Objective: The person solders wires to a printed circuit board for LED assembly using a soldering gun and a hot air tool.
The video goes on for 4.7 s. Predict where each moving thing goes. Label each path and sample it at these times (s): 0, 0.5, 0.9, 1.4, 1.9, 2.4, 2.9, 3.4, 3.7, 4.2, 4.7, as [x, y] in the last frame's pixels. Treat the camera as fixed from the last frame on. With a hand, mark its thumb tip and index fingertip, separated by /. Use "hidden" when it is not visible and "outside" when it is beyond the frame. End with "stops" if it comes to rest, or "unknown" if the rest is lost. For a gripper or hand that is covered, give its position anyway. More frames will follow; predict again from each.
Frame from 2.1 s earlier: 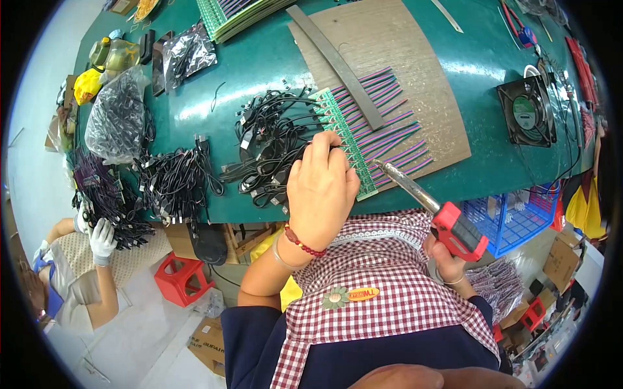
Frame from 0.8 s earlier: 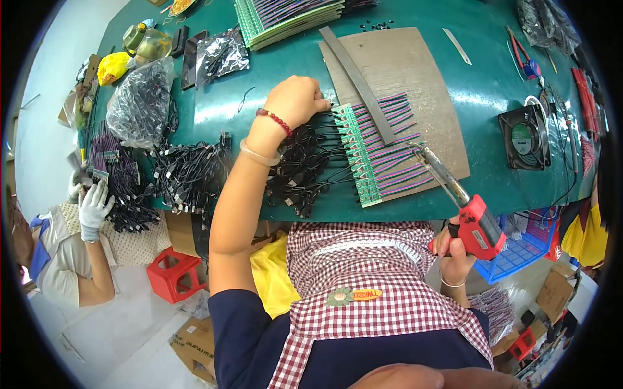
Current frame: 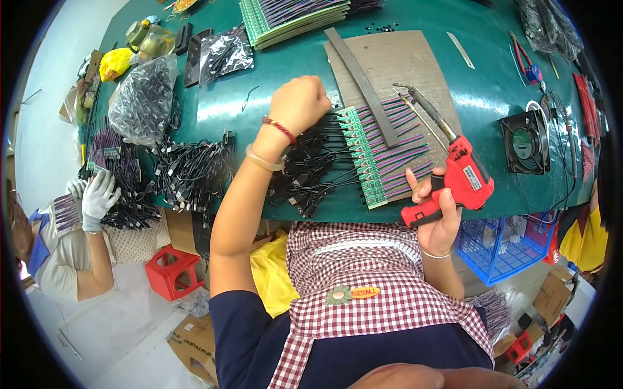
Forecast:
red soldering gun: [459, 162] [456, 161] [454, 161] [435, 142] [403, 153] [424, 157] [416, 177] [453, 224] [440, 230] [437, 233] [442, 235]
black USB cable: [316, 124] [293, 95] [277, 109] [338, 189] [372, 206] [377, 211] [313, 214] hidden hidden hidden hidden
left hand: [321, 97]/[316, 96] [268, 67]/[269, 67] [266, 60]/[274, 58] [369, 179]/[361, 172] [373, 206]/[372, 204] [381, 211]/[376, 211] [378, 227]/[379, 224] [357, 185]/[359, 179] [354, 184]/[356, 178] [358, 182]/[358, 176] [358, 181]/[359, 176]
right hand: [448, 190]/[439, 169] [446, 190]/[436, 168] [442, 189]/[436, 168] [402, 193]/[416, 156] [387, 200]/[393, 184] [397, 208]/[395, 201] [392, 230]/[401, 195] [437, 248]/[442, 230] [425, 256]/[429, 247] stops

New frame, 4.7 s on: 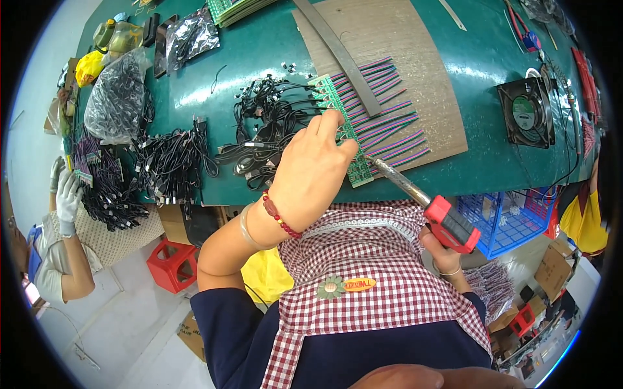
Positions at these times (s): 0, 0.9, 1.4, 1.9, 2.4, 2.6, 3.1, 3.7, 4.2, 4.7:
red soldering gun: [439, 211] [433, 217] [445, 215] [467, 197] [484, 178] [447, 143] [410, 151] [415, 149] [445, 208] [438, 213]
black USB cable: hidden hidden hidden [243, 107] [238, 132] [311, 184] [348, 198] [336, 195] hidden hidden
left hand: [340, 157]/[340, 152] [344, 165]/[345, 154] [344, 163]/[345, 154] [234, 106]/[229, 98] [251, 110]/[253, 111] [332, 166]/[325, 169] [369, 195]/[367, 190] [351, 186]/[348, 182] [344, 167]/[336, 166] [343, 168]/[339, 166]
right hand: [419, 239]/[424, 228] [415, 246]/[420, 234] [424, 241]/[425, 232] [443, 223]/[449, 199] [450, 205]/[457, 177] [399, 182]/[418, 142] [391, 194]/[402, 168] [392, 198]/[400, 164] [427, 238]/[434, 217] [422, 241]/[426, 230]

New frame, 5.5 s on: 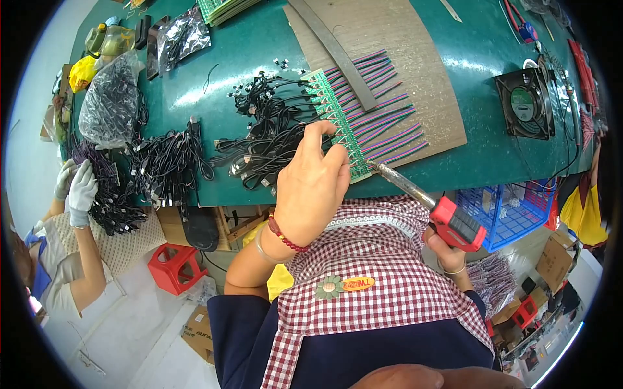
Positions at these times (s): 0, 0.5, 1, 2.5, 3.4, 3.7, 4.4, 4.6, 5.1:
red soldering gun: [444, 212] [437, 217] [441, 220] [472, 196] [445, 141] [407, 132] [445, 146] [402, 148] [407, 150]
black USB cable: hidden hidden hidden [250, 114] [296, 193] [320, 193] [356, 183] [364, 190] [360, 192]
left hand: [340, 166]/[338, 163] [344, 166]/[342, 161] [344, 165]/[342, 160] [232, 110]/[235, 111] [325, 179]/[318, 175] [346, 184]/[340, 181] [349, 183]/[350, 181] [358, 191]/[358, 190] [352, 192]/[352, 192]
right hand: [426, 239]/[429, 231] [420, 246]/[423, 237] [422, 246]/[425, 237] [450, 220]/[453, 195] [401, 184]/[419, 144] [362, 193]/[376, 151] [402, 183]/[419, 153] [373, 192]/[377, 179] [371, 194]/[385, 162]

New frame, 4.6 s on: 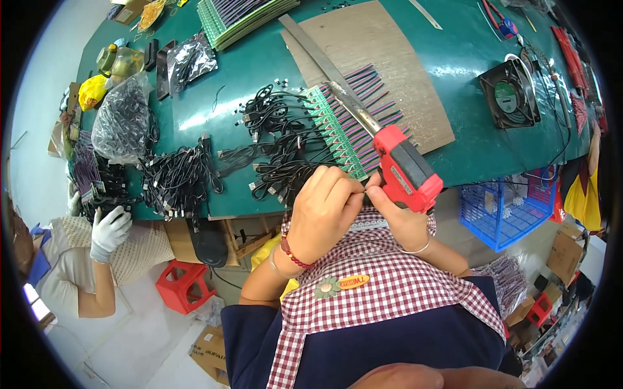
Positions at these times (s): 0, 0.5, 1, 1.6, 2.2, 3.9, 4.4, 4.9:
red soldering gun: [393, 151] [395, 152] [400, 155] [444, 214] [433, 217] [435, 223] [440, 226] [432, 227]
left hand: [356, 193]/[355, 191] [351, 195]/[350, 193] [352, 193]/[352, 190] [343, 178]/[341, 178] stops
right hand: [370, 193]/[372, 181] [368, 195]/[379, 165] [369, 195]/[375, 171] [426, 237]/[429, 229] [423, 240]/[425, 232] [423, 248]/[424, 238] [423, 251]/[425, 242] [420, 248]/[422, 237]

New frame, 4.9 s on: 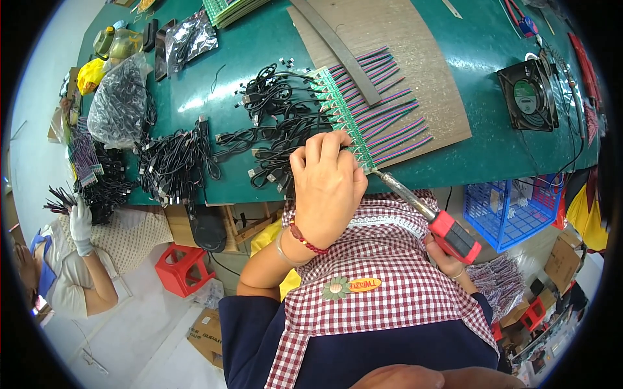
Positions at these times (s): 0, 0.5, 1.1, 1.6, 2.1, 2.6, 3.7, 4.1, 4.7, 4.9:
red soldering gun: [443, 226] [464, 223] [560, 135] [557, 102] stops
long grey metal bar: [340, 48] [340, 48] [340, 48] [340, 48] [340, 48] [341, 22] [418, 12] stops
green circuit board strip with wires: [352, 119] [352, 119] [352, 119] [352, 119] [352, 119] [352, 119] [329, 104] [189, 86] [223, 59] [138, 62]
black USB cable: hidden hidden hidden [313, 165] [317, 170] [323, 168] [317, 189] [293, 150] [299, 154] [288, 153]
right hand: [427, 246]/[430, 234] [443, 246]/[449, 227] [567, 140]/[559, 134] [562, 102]/[558, 114] [400, 105]/[408, 85] [370, 46]/[370, 28] [348, 157]/[314, 133] [236, 130]/[178, 130] [250, 73]/[223, 61] [171, 56]/[144, 49]

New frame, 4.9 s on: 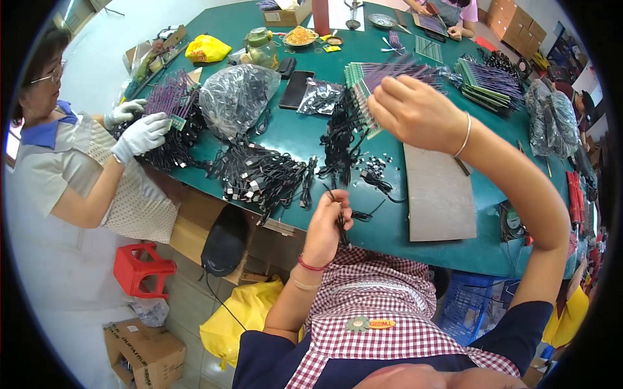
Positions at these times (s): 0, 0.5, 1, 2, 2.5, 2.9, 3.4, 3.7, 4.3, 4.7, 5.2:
long grey metal bar: [462, 164] [462, 164] [462, 164] [462, 164] [441, 121] [436, 134] [462, 150] [490, 170] [497, 182] [504, 161] [429, 169]
green circuit board strip with wires: [370, 102] [342, 64] [280, 141] [166, 114] [169, 110] [169, 110] [169, 110] [169, 110] [169, 110] [169, 110] hidden
batch of green circuit boards with purple wires: [388, 86] [388, 86] [388, 86] [388, 86] [388, 86] [391, 87] [391, 88] [386, 83] [386, 81] [438, 167] [435, 211]
black USB cable: [341, 222] [337, 178] [344, 173] [361, 160] stops
left hand: [336, 200]/[347, 196] [372, 204]/[368, 168] [196, 168]/[208, 136] [150, 97]/[154, 88] [174, 58]/[178, 50] [364, 84]/[346, 78] [347, 86]/[342, 84] [337, 74]/[332, 76] [340, 70]/[337, 70] [399, 166]/[400, 163] [401, 210]/[398, 212]
right hand: [386, 116]/[379, 101] [384, 65]/[354, 37] [329, 144]/[299, 127] [333, 188]/[310, 179] [449, 175]/[450, 151] [442, 153]/[449, 145] [459, 168]/[468, 166] [486, 180]/[482, 189] [496, 190]/[488, 198] [499, 165]/[496, 171] [421, 172]/[432, 174]

